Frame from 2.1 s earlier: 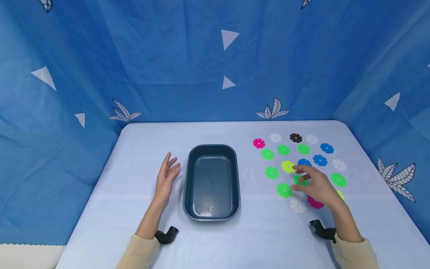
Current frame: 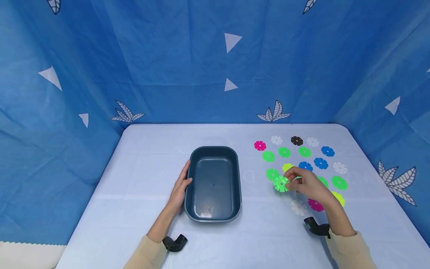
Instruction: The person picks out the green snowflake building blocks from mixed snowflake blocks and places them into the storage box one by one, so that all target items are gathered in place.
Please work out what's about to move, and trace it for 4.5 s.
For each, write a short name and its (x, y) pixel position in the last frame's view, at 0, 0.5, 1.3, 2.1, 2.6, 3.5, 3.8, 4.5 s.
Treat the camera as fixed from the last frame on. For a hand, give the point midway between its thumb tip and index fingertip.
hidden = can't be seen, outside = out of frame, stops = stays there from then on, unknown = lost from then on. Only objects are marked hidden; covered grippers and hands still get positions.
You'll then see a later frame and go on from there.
green snowflake block: (282, 184) (253, 161) (213, 162) (205, 165) stops
right hand: (285, 183) (258, 161) (215, 162) (208, 164) (208, 164) (209, 163) (208, 162) (239, 154)

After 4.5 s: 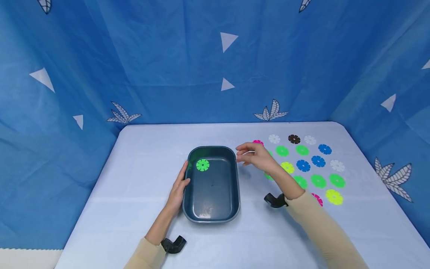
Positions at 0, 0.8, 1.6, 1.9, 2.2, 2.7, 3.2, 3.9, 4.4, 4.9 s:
green snowflake block: (270, 175) (270, 175) (271, 173) (272, 174) (271, 174) (265, 168) (234, 162) (208, 172) (205, 176) (205, 177)
right hand: (237, 154) (276, 171) (274, 175) (275, 175) (275, 174) (270, 169) (238, 163) (211, 172) (207, 176) (207, 176)

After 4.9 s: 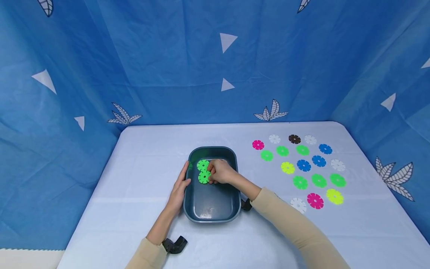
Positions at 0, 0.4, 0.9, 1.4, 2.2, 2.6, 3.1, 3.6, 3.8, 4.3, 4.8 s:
right hand: (207, 176) (206, 176) (206, 176) (204, 171) (268, 149) (273, 151) (270, 155) (271, 156) (272, 155) (272, 154) (264, 149)

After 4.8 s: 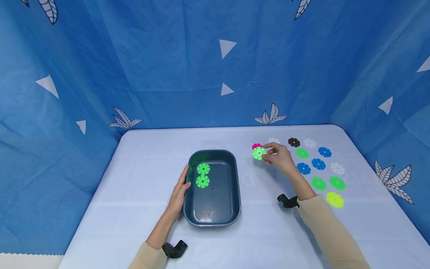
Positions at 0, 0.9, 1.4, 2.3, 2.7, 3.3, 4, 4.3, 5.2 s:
green snowflake block: (259, 153) (208, 180) (205, 193) stops
right hand: (263, 152) (209, 179) (205, 192) (205, 194) (205, 194) (205, 194) (203, 193) (203, 190) (287, 144)

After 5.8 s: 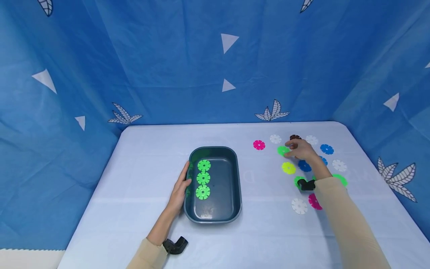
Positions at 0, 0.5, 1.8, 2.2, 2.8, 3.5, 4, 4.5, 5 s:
green snowflake block: (284, 151) (284, 150) (233, 164) (211, 188) (205, 207) stops
right hand: (286, 150) (288, 151) (237, 163) (214, 187) (206, 205) (206, 206) (205, 206) (205, 200) (258, 167)

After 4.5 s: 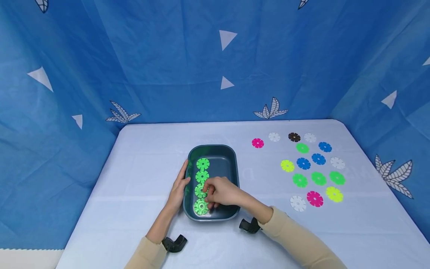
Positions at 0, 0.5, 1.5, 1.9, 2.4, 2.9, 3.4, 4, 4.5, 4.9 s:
green snowflake block: hidden (302, 148) (302, 148) (303, 148) (303, 146) (286, 144) (248, 154) (222, 189) (219, 199) (219, 202)
right hand: (204, 198) (256, 165) (307, 146) (307, 148) (309, 144) (290, 141) (251, 151) (223, 185) (218, 195) (217, 200)

